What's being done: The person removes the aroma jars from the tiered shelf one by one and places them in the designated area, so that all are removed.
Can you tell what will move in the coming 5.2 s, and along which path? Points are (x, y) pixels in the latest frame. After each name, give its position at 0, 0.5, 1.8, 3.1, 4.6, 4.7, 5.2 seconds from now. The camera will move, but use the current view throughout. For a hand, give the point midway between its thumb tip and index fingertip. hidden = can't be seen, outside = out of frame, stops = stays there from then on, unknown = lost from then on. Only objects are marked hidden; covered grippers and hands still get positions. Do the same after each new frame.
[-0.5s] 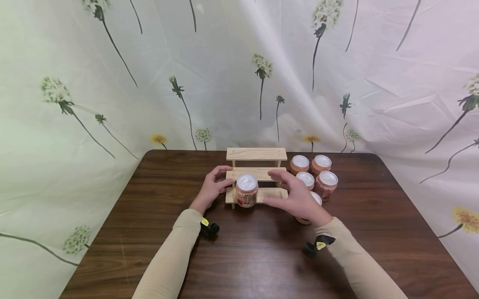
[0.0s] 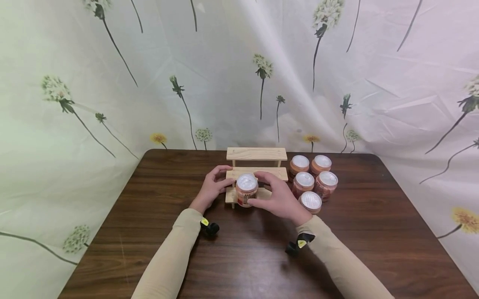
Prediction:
orange aroma jar with white lid: (247, 190) (247, 190) (250, 190) (280, 181) (332, 179) (335, 180) (338, 187)
right hand: (242, 186) (233, 185) (236, 184) (267, 173) (322, 170) (325, 170) (327, 178)

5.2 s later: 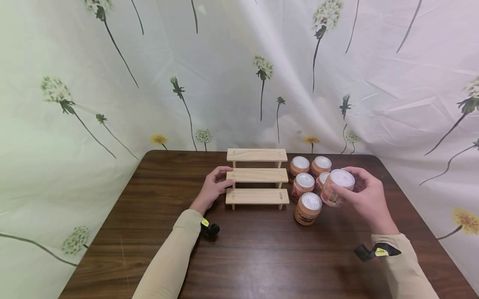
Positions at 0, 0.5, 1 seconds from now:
orange aroma jar with white lid: (338, 188) (339, 192) (337, 201)
right hand: (327, 179) (329, 183) (325, 192)

